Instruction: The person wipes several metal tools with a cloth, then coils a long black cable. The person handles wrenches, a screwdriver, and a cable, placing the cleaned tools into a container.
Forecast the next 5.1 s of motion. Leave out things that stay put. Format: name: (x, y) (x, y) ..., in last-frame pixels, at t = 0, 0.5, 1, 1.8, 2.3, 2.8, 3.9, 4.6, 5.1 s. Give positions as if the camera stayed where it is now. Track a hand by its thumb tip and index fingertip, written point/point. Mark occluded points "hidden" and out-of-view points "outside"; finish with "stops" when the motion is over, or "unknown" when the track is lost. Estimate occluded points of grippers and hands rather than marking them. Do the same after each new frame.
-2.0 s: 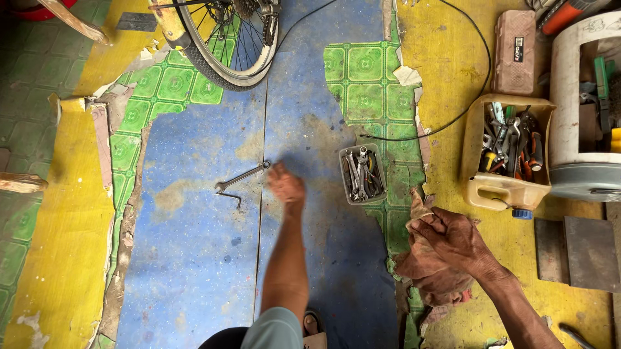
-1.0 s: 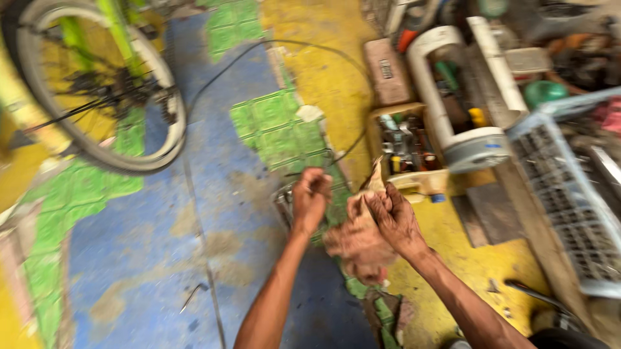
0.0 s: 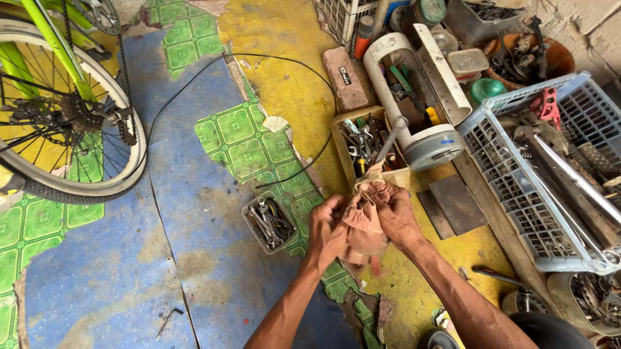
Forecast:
dirty reddish cloth: (364, 223) (355, 248) (358, 249) (359, 218) (374, 272) (369, 247) (378, 228) (355, 243) (363, 208)
large steel wrench: (386, 148) (348, 171) (306, 195) (318, 205) (324, 209) (365, 182) hidden hidden hidden
L-shaped hex key: (169, 320) (169, 320) (169, 320) (169, 320) (169, 320) (169, 320) (155, 329) (255, 247) (329, 187)
left hand: (352, 213)/(356, 209) (331, 198)/(330, 194) (291, 176)/(301, 173) (334, 196)/(341, 197) (325, 195)/(328, 198) (345, 200)/(346, 197) (153, 306)/(133, 320) (247, 199)/(241, 200) (320, 188)/(315, 187)
right hand: (370, 192)/(364, 192) (345, 220)/(340, 216) (342, 215)/(346, 214) (365, 186)/(368, 173) (341, 246)/(346, 251) (367, 197)/(361, 199) (361, 195)/(362, 190) (341, 216)/(339, 211) (378, 180)/(372, 178)

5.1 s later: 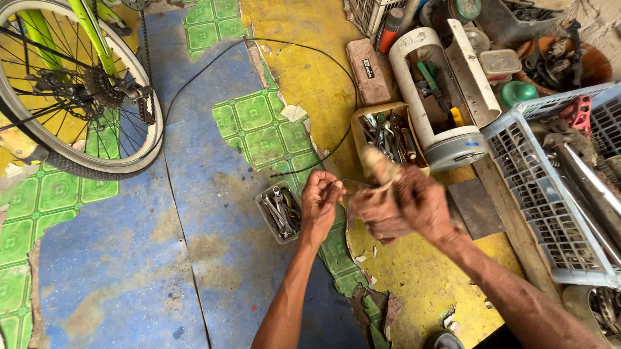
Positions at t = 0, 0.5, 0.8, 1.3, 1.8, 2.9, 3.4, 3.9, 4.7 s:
dirty reddish cloth: (383, 206) (429, 227) (392, 235) (411, 224) (408, 233) (409, 237) (405, 241) (405, 244) (386, 265)
L-shaped hex key: (351, 181) (351, 182) (365, 194) (371, 198) (376, 201) hidden hidden hidden hidden
left hand: (341, 183)/(337, 181) (339, 181)/(334, 180) (362, 196)/(359, 193) (367, 202)/(363, 195) (374, 207)/(374, 199) (328, 196)/(329, 191) (278, 208)/(276, 201) (305, 225)/(303, 218) (359, 196)/(357, 189)
right hand: (401, 178)/(395, 175) (413, 196)/(410, 179) (381, 214)/(373, 193) (406, 197)/(402, 175) (397, 211)/(388, 189) (395, 203)/(392, 196) (388, 210)/(384, 196) (389, 213)/(385, 202) (362, 233)/(353, 212)

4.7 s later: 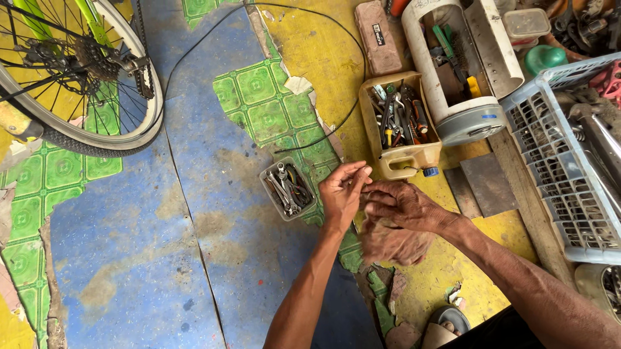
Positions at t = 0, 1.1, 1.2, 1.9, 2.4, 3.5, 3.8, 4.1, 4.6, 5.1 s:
dirty reddish cloth: (393, 240) (371, 218) (367, 218) (366, 222) (406, 234) (433, 228) (462, 216) (472, 208) (466, 205) (462, 196)
long black cable: (315, 13) (315, 13) (315, 13) (315, 13) (315, 13) (315, 13) (315, 13) (315, 13) (315, 13) outside
left hand: (366, 170)/(365, 162) (359, 195)/(364, 183) (356, 193)/(361, 181) (359, 195)/(362, 184) (393, 196)/(397, 193) (420, 194)/(411, 183) (377, 174)/(368, 167) (318, 165)/(310, 146) (305, 150)/(305, 145) (309, 158)/(309, 147)
right hand: (369, 208)/(359, 187) (556, 182)/(538, 175) outside outside (506, 258)/(502, 219) (423, 187)/(428, 199) (472, 179)/(476, 178) (473, 184)/(478, 165) (460, 203)/(451, 168) (458, 193)/(453, 169)

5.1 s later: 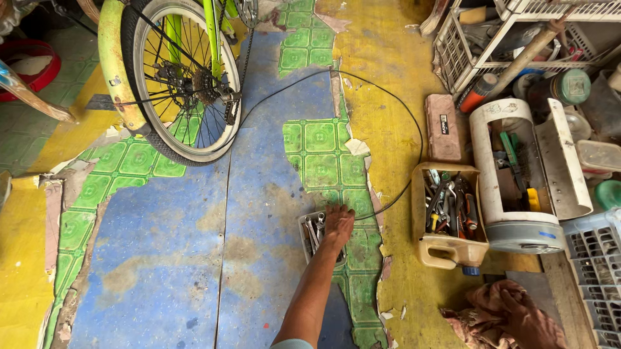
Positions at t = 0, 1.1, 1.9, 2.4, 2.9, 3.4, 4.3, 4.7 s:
dirty reddish cloth: (500, 315) outside (459, 327) (414, 247) (447, 262) (447, 248) (424, 255) (431, 242)
long black cable: (380, 87) (428, 133) (513, 158) (539, 169) (522, 186) (520, 175) (477, 185) (492, 185)
left hand: (348, 221)/(350, 211) (382, 193)/(384, 204) (375, 203)/(374, 214) (410, 229)/(410, 240) (396, 261)/(397, 264) (405, 271)/(401, 268) (414, 259)/(405, 263) (382, 268)/(378, 265)
right hand: (495, 309)/(494, 281) (512, 197)/(574, 163) (444, 323)/(467, 287) (457, 244)/(448, 236) (487, 224)/(516, 236) (482, 224)/(480, 226) (455, 223)/(453, 222) (478, 212)/(484, 224)

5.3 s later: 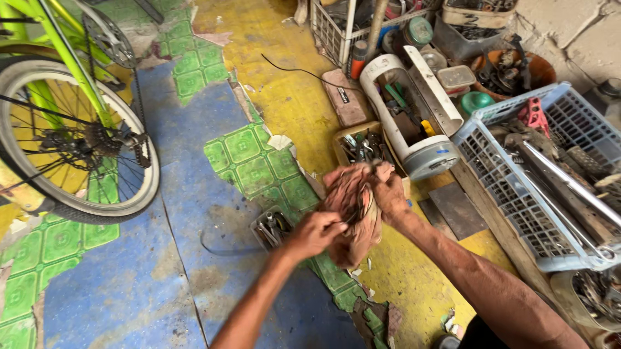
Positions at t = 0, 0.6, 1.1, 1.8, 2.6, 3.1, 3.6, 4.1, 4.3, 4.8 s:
dirty reddish cloth: (353, 211) (349, 210) (367, 200) (367, 205) (381, 191) (375, 197) (387, 196) (414, 181) (435, 168) (432, 197)
long black cable: (376, 165) (355, 205) (331, 251) (317, 294) (306, 313) (308, 307) (316, 319) (291, 314) (283, 311) (279, 302)
left hand: (344, 226)/(332, 236) (351, 229)/(349, 238) (330, 262)/(324, 270) (342, 275)/(338, 284) (362, 266)/(359, 271) (366, 256)/(368, 265) (368, 237)/(373, 244) (350, 254)/(352, 264) (337, 257)/(339, 266) (324, 231)/(329, 242)
right hand: (367, 173)/(368, 171) (360, 184)/(361, 187) (381, 167)/(381, 169) (382, 168)/(381, 171) (394, 162)/(392, 173) (401, 156)/(401, 164) (396, 159)/(397, 167) (445, 137)/(442, 146) (481, 131)/(472, 136) (454, 156)/(457, 169)

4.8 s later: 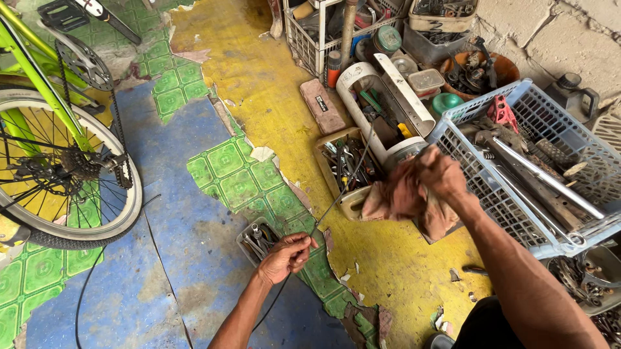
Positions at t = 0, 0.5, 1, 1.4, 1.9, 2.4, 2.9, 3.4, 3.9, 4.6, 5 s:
dirty reddish cloth: (408, 197) (382, 239) stops
long black cable: (267, 313) (280, 309) (228, 287) (237, 296) (246, 268) (233, 300) (240, 303) (307, 235) (205, 239) (313, 155) (328, 146)
left hand: (307, 238)/(313, 248) (323, 238)/(330, 246) (299, 245)/(294, 248) (302, 234)/(299, 243) (258, 195)/(267, 199) (316, 216)/(322, 222) (326, 214)/(333, 225) (240, 177)/(254, 187) (42, 186)/(72, 186) (252, 184)/(252, 197) (302, 192)/(307, 204)
right hand: (429, 156)/(433, 168) (369, 193)/(357, 186) (457, 131)/(451, 136) (454, 116)/(453, 115) (385, 193)/(371, 192) (326, 223)/(320, 222) (335, 205)/(332, 201) (300, 290)/(292, 253) (317, 265)/(316, 271) (366, 156)/(355, 162) (356, 166)/(336, 152)

